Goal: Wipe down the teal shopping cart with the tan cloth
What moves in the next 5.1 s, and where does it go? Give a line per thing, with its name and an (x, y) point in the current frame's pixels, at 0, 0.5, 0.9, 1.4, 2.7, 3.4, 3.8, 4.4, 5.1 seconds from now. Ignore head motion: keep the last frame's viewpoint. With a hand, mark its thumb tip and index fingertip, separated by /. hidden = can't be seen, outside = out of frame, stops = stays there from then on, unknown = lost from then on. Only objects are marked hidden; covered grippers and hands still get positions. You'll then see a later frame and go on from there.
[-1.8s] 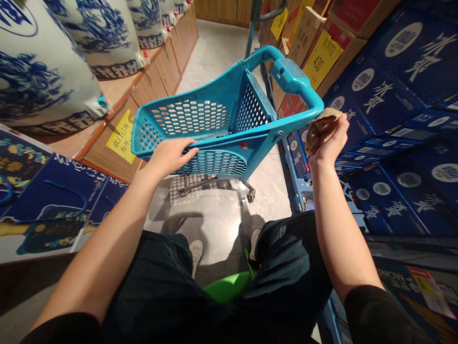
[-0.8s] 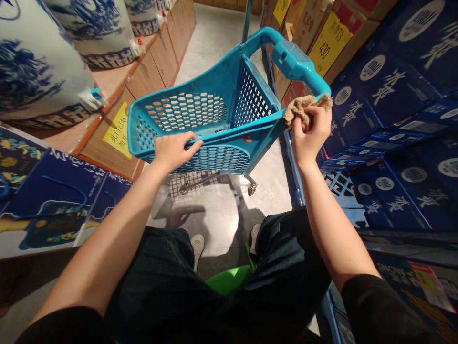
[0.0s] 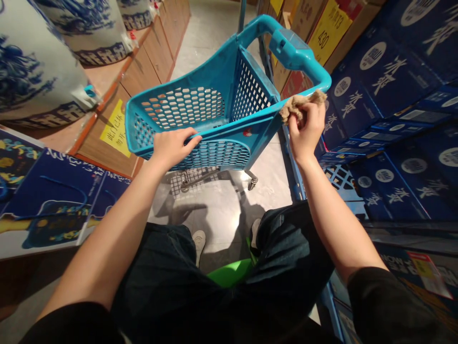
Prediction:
teal shopping cart: (222, 107) (220, 106) (220, 106) (222, 107) (219, 107) (220, 107) (219, 102) (217, 101) (225, 93)
tan cloth: (301, 105) (268, 127) (268, 120) (268, 123) (273, 125) (277, 117) (266, 133) (264, 134) (251, 126)
left hand: (197, 138)/(194, 139) (189, 136)/(184, 146) (193, 137)/(185, 147) (195, 138)/(188, 148) (194, 138)/(184, 148) (199, 135)/(192, 143) (200, 131)/(192, 140) (202, 129)/(194, 138) (210, 121)/(202, 130)
right hand: (284, 115)/(283, 113) (261, 137)/(260, 137) (260, 129)/(262, 132) (258, 129)/(260, 134) (274, 132)/(275, 136) (277, 121)/(273, 125) (268, 132)/(267, 133) (263, 130)/(263, 132) (248, 117)/(251, 125)

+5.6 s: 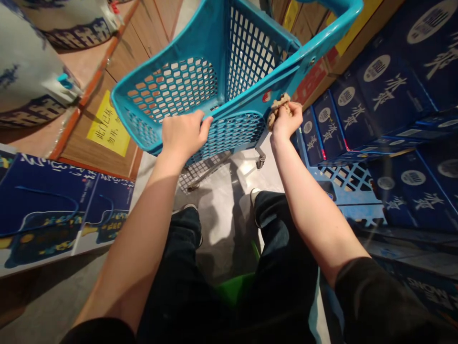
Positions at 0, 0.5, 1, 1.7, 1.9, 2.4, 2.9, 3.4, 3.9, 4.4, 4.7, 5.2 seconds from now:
teal shopping cart: (225, 81) (218, 83) stops
tan cloth: (277, 108) (258, 104) (276, 88) (231, 114) (218, 120) (220, 117) (216, 120) (224, 117) (260, 111) (260, 121) (275, 97) (277, 94)
left hand: (209, 118)/(203, 125) (197, 122)/(188, 128) (198, 123)/(190, 129) stops
right hand: (277, 102)/(274, 104) (256, 107)/(255, 107) (272, 94)/(266, 95) (234, 112)/(231, 114) (222, 122)/(220, 126) (218, 123)/(218, 125) (218, 127)/(215, 124) (225, 121)/(224, 121) (259, 114)/(256, 118) (261, 122)/(259, 126) (271, 103)/(267, 107) (274, 104)/(272, 106)

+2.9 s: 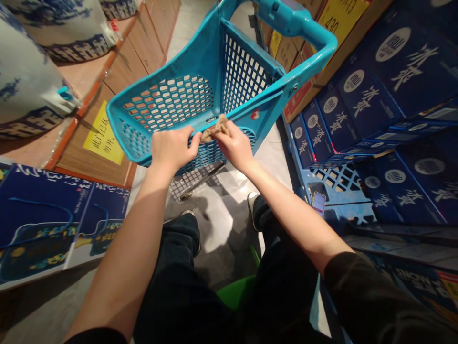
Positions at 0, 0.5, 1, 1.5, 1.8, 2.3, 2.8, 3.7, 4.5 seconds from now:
tan cloth: (214, 129) (221, 125) (254, 119) (254, 129) (267, 107) (268, 104) (262, 115) (237, 128) (266, 109)
right hand: (215, 135)/(213, 132) (222, 129)/(221, 130) (253, 122)/(251, 126) (256, 129)/(254, 133) (263, 112)/(260, 116) (266, 113)/(264, 115) (264, 118)/(260, 120) (237, 121)/(235, 121) (263, 107)/(259, 110)

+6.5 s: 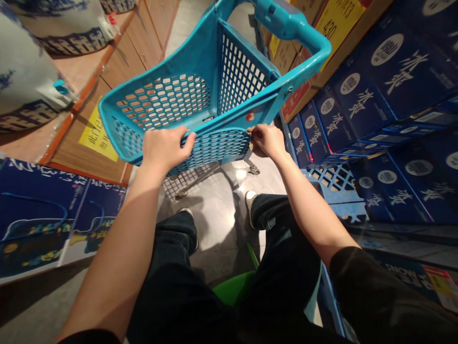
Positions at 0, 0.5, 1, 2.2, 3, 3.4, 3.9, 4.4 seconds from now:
tan cloth: (254, 140) (256, 142) (259, 138) (263, 140) (263, 139) (286, 108) (251, 146) (242, 155)
right hand: (257, 134)/(253, 134) (258, 133)/(256, 133) (259, 128)/(259, 130) (273, 126)/(268, 127) (274, 120)/(272, 117) (279, 112)/(289, 94) (251, 142)/(256, 143) (244, 146)/(244, 146)

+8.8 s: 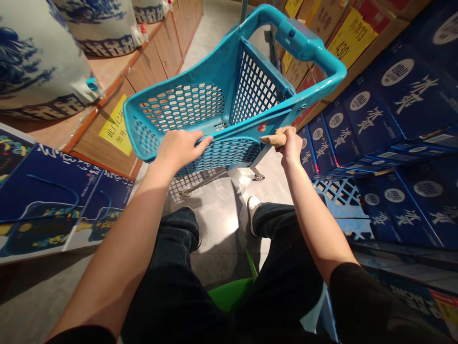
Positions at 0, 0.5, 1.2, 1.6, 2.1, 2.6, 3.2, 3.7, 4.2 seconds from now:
tan cloth: (277, 138) (283, 131) (278, 131) (283, 132) (265, 159) (261, 163) (267, 151) (275, 143) (285, 132)
left hand: (208, 138)/(201, 146) (210, 138)/(200, 133) (217, 133)/(206, 141) (223, 136)/(212, 141) (224, 136)/(211, 141) (223, 136)/(212, 140) (224, 136)/(213, 139) (223, 137)/(215, 141) (225, 137)/(217, 140)
right hand: (283, 130)/(277, 133) (287, 123)/(288, 128) (281, 120)/(283, 125) (286, 123)/(289, 127) (267, 152)/(270, 151) (264, 156)/(267, 154) (269, 147)/(270, 146) unknown

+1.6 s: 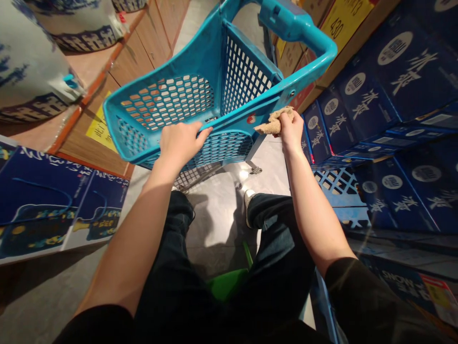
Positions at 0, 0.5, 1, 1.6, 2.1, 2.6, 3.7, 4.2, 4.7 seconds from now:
tan cloth: (273, 122) (257, 151) (254, 156) (258, 143) (265, 134) (274, 122) (253, 139) (274, 115) (250, 155)
left hand: (208, 129)/(198, 136) (208, 129)/(198, 136) (207, 129)/(198, 135) (208, 129)/(199, 134) (208, 130)/(201, 135) (209, 130)/(203, 134) (226, 122)/(211, 128) (225, 121)/(217, 124) (222, 119)/(218, 120)
right hand: (276, 113)/(278, 116) (258, 144)/(262, 143) (256, 149)/(258, 146) (260, 138)/(261, 138) unknown

